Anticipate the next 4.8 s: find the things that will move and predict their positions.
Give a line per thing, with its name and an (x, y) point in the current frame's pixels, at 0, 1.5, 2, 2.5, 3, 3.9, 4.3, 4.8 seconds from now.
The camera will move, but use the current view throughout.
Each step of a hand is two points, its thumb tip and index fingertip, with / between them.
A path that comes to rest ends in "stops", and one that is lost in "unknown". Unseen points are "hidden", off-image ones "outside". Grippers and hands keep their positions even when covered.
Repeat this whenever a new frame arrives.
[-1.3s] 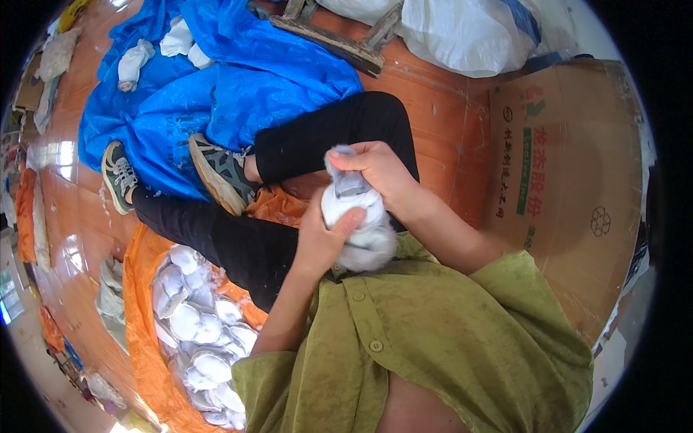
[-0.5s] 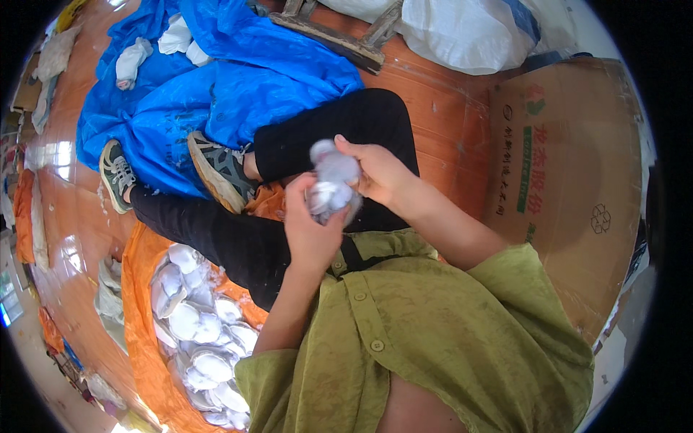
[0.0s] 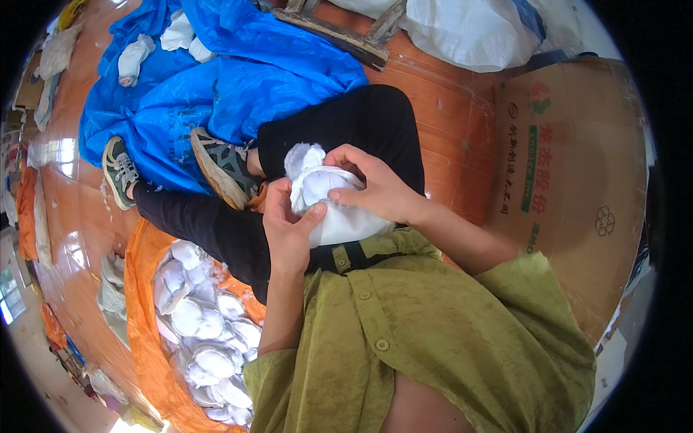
grey and white plush toy skin: (331, 197) (323, 189) (333, 187) (338, 170) (322, 204) (339, 196) (350, 224) (348, 210)
left hand: (325, 205)/(302, 181) (305, 179)/(293, 158) (341, 192)/(319, 173) (332, 168)/(319, 165) (314, 206)/(333, 182) (366, 213)/(334, 185) (379, 236)/(368, 214) (371, 218)/(352, 196)
right hand: (331, 197)/(326, 169) (341, 192)/(339, 165) (351, 183)/(356, 175) (344, 198)/(344, 188) (345, 200)/(335, 194) (335, 172)/(331, 175) (325, 202)/(326, 195) (333, 157)/(322, 165)

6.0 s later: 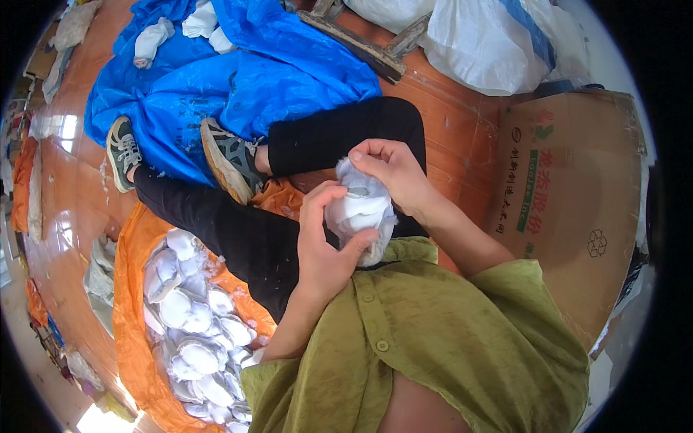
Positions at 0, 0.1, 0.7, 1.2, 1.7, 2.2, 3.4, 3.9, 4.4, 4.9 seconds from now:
grey and white plush toy skin: (361, 210) (362, 209) (361, 209) (336, 205) (340, 207) (333, 194) (338, 197) (338, 197) (343, 194) (334, 202)
left hand: (368, 233)/(344, 193) (375, 236)/(344, 196) (357, 218)/(342, 198) (323, 213)/(308, 191) (325, 212)/(312, 197) (333, 202)/(316, 186) (334, 192)/(328, 187) (329, 198)/(319, 183) (339, 198)/(329, 185) (334, 206)/(327, 186)
right hand: (353, 157)/(347, 161) (354, 157)/(348, 160) (355, 162)/(348, 171) (348, 184)/(346, 184) (337, 202)/(336, 190) (337, 197)/(351, 185) (342, 212)/(345, 201) (350, 187)/(353, 178) (343, 211)/(345, 205) (354, 199)/(353, 187)

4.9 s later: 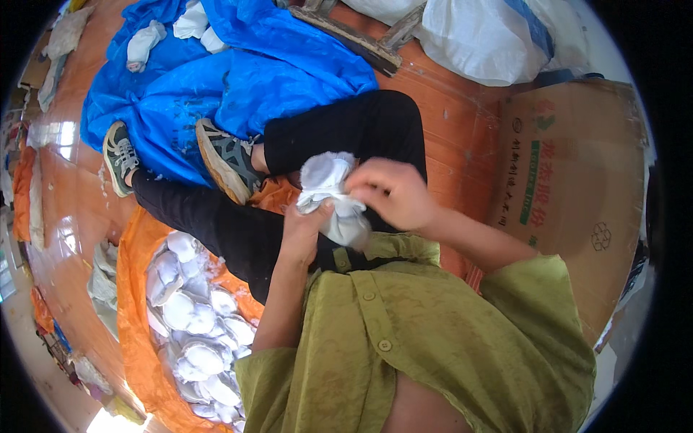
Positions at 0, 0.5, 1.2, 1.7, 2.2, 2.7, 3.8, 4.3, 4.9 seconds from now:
grey and white plush toy skin: (332, 199) (342, 203) (363, 220) (344, 211) (314, 217) (294, 217) (337, 226) (343, 205) (360, 218)
left hand: (333, 203)/(325, 182) (338, 211)/(322, 194) (384, 230)/(376, 216) (362, 222)/(349, 220) (326, 215)/(317, 220) (276, 220)/(295, 215) (353, 243)/(327, 245) (335, 226)/(324, 225) (348, 218)/(354, 242)
right hand: (353, 196)/(352, 184) (332, 167)/(332, 178) (340, 191)/(344, 186) (336, 183)/(337, 180) (287, 182)/(299, 185) (277, 161)/(270, 187) (321, 222)/(326, 204) (326, 192)/(334, 176) (330, 187)/(335, 183)

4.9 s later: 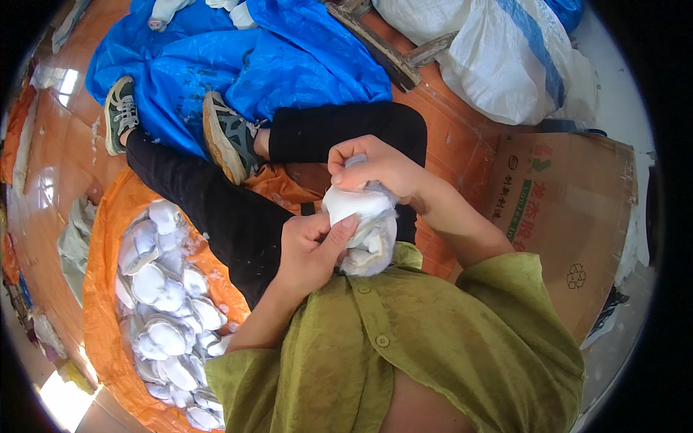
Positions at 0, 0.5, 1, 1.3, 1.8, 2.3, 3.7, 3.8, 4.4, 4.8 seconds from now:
grey and white plush toy skin: (362, 219) (343, 212) (344, 217) (350, 214) (320, 193) (351, 222) (354, 227) (349, 214) (348, 186) (352, 204)
left hand: (353, 216)/(351, 241) (331, 205)/(319, 228) (367, 232)/(361, 215) (370, 218)/(359, 203) (341, 209)/(321, 199) (371, 224)/(340, 221) (334, 225)/(321, 224) (329, 210)/(316, 211) (352, 210)/(321, 169) (361, 225)/(334, 180)
right hand: (340, 183)/(343, 181) (335, 166)/(330, 174) (326, 198)/(337, 188) (326, 183)/(331, 182) (328, 174)/(321, 156) (336, 178)/(333, 195) (343, 164)/(351, 170) (346, 155)/(351, 159) (360, 147)/(352, 156) (367, 165)/(355, 172)

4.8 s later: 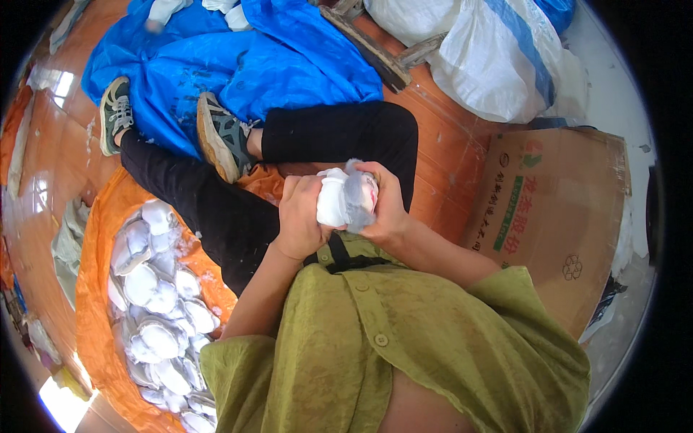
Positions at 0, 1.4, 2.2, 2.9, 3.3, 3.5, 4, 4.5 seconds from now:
grey and white plush toy skin: (344, 198) (313, 180) (329, 185) (340, 203) (341, 222) (352, 234) (360, 247) (358, 252)
left hand: (354, 219)/(326, 174) (319, 205)/(304, 197) (320, 203)/(309, 172) (326, 221)/(321, 192) (321, 225)/(324, 214) (328, 236)/(332, 227) (337, 248)/(335, 240) (337, 243)/(338, 234)
right hand: (359, 159)/(347, 166) (335, 170)/(332, 170) (331, 192)/(344, 171) (334, 211)/(342, 191) (336, 224)/(338, 205) (349, 232)/(346, 215) (367, 263)/(356, 238) (372, 260)/(358, 243)

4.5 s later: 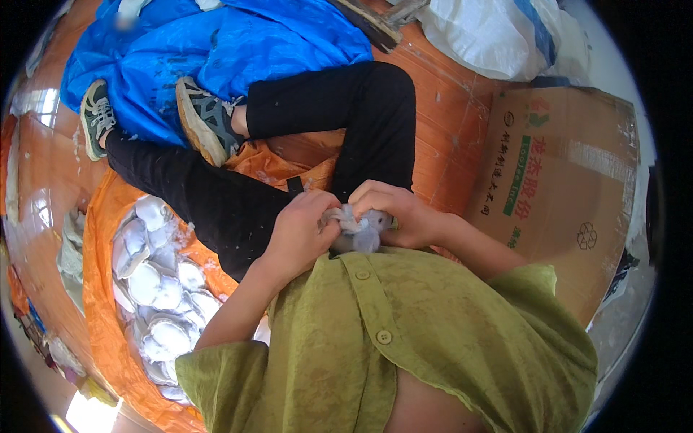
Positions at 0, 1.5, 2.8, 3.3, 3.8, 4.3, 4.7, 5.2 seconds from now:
grey and white plush toy skin: (360, 226) (352, 188) (328, 171) (337, 164) (328, 162) (312, 163) (301, 170) (299, 186)
left hand: (336, 219)/(336, 208) (356, 214)/(343, 199) (327, 179)/(316, 171) (332, 173)/(326, 166) (316, 165)/(310, 161) (295, 166)/(286, 161) (279, 173)/(269, 176) (278, 174)/(263, 184)
right hand: (376, 234)/(358, 217) (330, 166)/(343, 157) (336, 164)/(328, 184) (340, 159)/(343, 169) (328, 172)/(355, 175) (314, 186)/(334, 186) (305, 208)/(319, 192) (300, 186)/(303, 140)

